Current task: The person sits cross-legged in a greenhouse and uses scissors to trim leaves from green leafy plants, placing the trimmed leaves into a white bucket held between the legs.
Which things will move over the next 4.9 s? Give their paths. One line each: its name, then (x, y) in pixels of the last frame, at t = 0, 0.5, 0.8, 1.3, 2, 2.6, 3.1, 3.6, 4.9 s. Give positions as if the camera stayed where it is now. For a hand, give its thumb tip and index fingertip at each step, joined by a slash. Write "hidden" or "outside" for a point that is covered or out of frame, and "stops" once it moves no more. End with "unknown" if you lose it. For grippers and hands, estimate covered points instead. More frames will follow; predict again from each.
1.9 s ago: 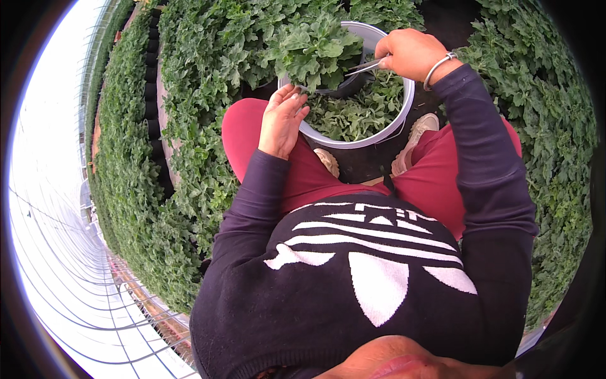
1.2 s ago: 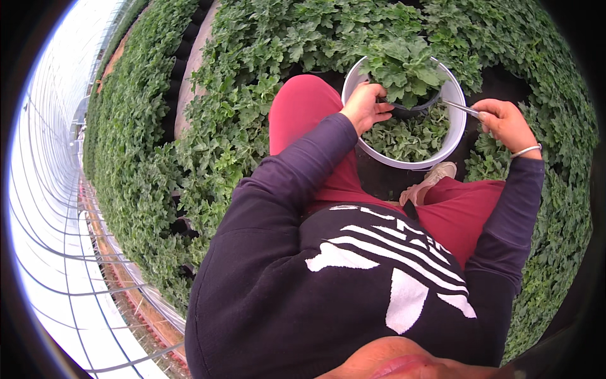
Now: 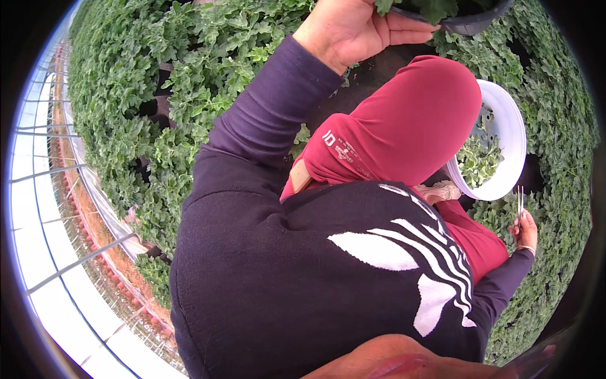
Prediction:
small metal snips: (520, 203) (517, 196) (515, 198) (511, 199) (508, 200) (506, 188) (503, 146) (547, 132) (534, 152)
leafy plant in black pot: (450, 9) (328, 44) (351, 46) (346, 11) (391, 48) (373, 59) (369, 33) outside (530, 115)
left hand: outside (302, 66)/(316, 71) (327, 70)/(338, 73) (318, 35)/(330, 36) (376, 68)/(378, 66) (358, 78)/(361, 78) (352, 56)/(357, 61) outside (509, 91)/(514, 94)
right hand: (522, 213)/(520, 209) (521, 204)/(518, 200) (518, 207)/(515, 203) (515, 210)/(512, 203) (512, 212)/(509, 204) (511, 201)/(509, 192) (505, 162)/(504, 154) (535, 131)/(530, 126) (527, 148)/(525, 140)

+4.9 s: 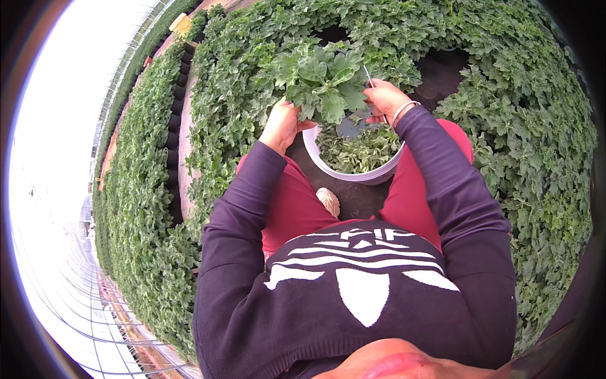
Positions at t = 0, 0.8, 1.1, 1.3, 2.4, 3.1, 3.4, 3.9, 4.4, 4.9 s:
small metal snips: (369, 80) (412, 105) (407, 119) (406, 120) hidden hidden hidden hidden hidden (431, 261)
leafy plant in black pot: (325, 83) (438, 86) (427, 97) (419, 72) (417, 306) (407, 311) (425, 296) (453, 227) (445, 213) (472, 191)
left hand: (301, 102)/(309, 94) (333, 84)/(336, 65) (342, 93)/(351, 84) (339, 88)/(346, 84) (335, 77)/(339, 72) (335, 76)/(339, 72) (335, 77)/(337, 74) stops
right hand: (360, 91)/(358, 89) (426, 76)/(414, 76) (432, 96)/(420, 85) (431, 103)/(420, 93) (396, 312)/(401, 308) (395, 321)/(397, 314) (417, 319)/(419, 311) (447, 250)/(450, 243) (435, 231)/(438, 227) (421, 270)/(423, 264)

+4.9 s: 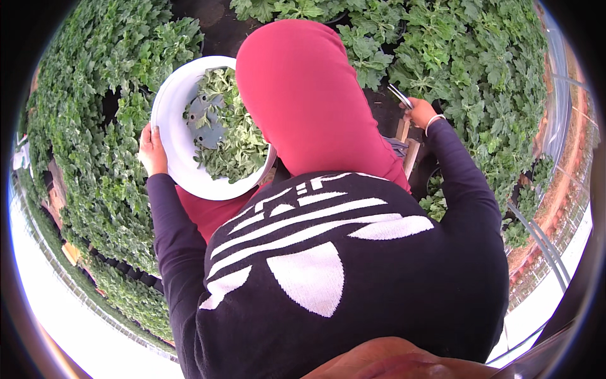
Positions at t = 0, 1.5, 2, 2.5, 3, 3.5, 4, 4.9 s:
small metal snips: (401, 97) hidden hidden hidden hidden (409, 111) (395, 108) hidden
low wooden stool: (400, 150) hidden hidden hidden hidden (319, 168) (328, 179) hidden
left hand: (155, 127)/(153, 122) (293, 161)/(296, 161) (273, 177)/(278, 179) (272, 185)/(278, 189) (287, 173)/(291, 178) (330, 161)/(331, 168) (336, 160)/(338, 168) (338, 174)/(345, 177)
right hand: (404, 112)/(399, 106) (401, 75)/(404, 72) (406, 95)/(410, 94) (435, 108)/(441, 110) (418, 133)/(424, 135) (404, 122)/(406, 124) (395, 120)/(398, 120) (322, 93)/(320, 84)

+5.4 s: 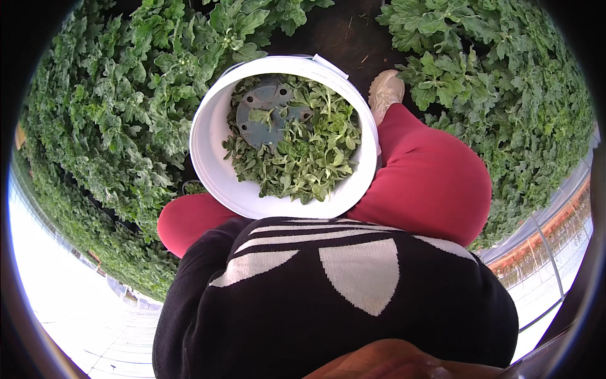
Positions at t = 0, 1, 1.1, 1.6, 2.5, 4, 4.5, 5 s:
small metal snips: hidden (378, 171) (378, 171) (397, 168) (407, 127) (418, 176) (419, 204) (487, 210)
leafy plant in black pot: (444, 76) (444, 76) (444, 76) (444, 76) (444, 76) (393, 173) (407, 197) hidden
left hand: (261, 205)/(264, 206) (174, 164)/(181, 161) (145, 150)/(152, 148) (131, 129)/(131, 126) (149, 134)/(143, 131) (138, 127)/(132, 126) (146, 148)/(139, 145) (177, 171)/(168, 168)
right hand: (379, 101)/(382, 95) (370, 176)/(372, 175) (370, 176)/(371, 175) (388, 170)/(386, 170) (402, 127)/(394, 124) (408, 181)/(408, 179) (419, 218)/(418, 215) (460, 222)/(482, 207)

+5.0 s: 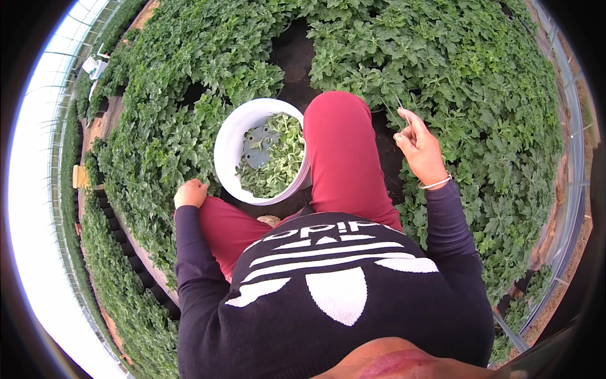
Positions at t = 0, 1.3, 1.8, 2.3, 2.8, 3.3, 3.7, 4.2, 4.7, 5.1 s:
small metal snips: (402, 109) (225, 110) (256, 52) (308, 60) (299, 76) (302, 73) (304, 70) (304, 25) (289, 51) (276, 78)
bushy plant in black pot: (256, 83) (256, 83) (256, 83) (256, 83) (256, 83) (268, 91) (268, 80) (255, 52) (214, 120) (231, 136)
left hand: (206, 185)/(200, 187) (230, 181)/(221, 166) (225, 148)/(221, 134) (246, 142)/(245, 125) (242, 158)/(241, 135) (248, 157)/(253, 139) (249, 158)/(249, 137) (209, 131)/(203, 118) (182, 122)/(182, 116) (186, 131)/(185, 121)
right hand: (396, 137)/(399, 113) (244, 112)/(241, 107) (259, 58)/(263, 57) (312, 67)/(318, 66) (295, 87)/(295, 89) (298, 92)/(299, 92) (300, 83)/(301, 82) (298, 43)/(300, 43) (264, 97)/(261, 93) (272, 139)/(270, 128)

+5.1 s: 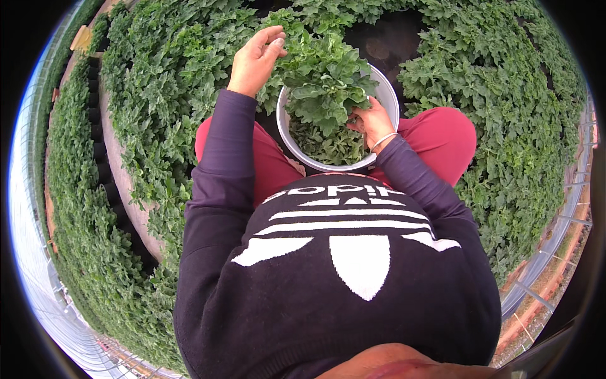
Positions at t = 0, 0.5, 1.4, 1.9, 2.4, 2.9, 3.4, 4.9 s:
small metal snips: (406, 65) (373, 93) (348, 97) (336, 98) (331, 97) (331, 101) (362, 107) (344, 105)
bushy plant in black pot: (327, 81) (339, 66) stops
left hand: (279, 41)/(280, 29) (342, 97)/(344, 73) (312, 86)/(314, 76) (310, 90)/(313, 80) (314, 88)/(310, 78) (311, 82)/(314, 75) (332, 117)/(325, 75) (323, 82)/(318, 69)
right hand: (353, 108)/(354, 94) (375, 106)/(379, 87) (359, 108)/(357, 95) (351, 107)/(350, 101) (352, 108)/(348, 102) (344, 109)/(340, 103) (375, 113)/(369, 106) (355, 114)/(357, 107)

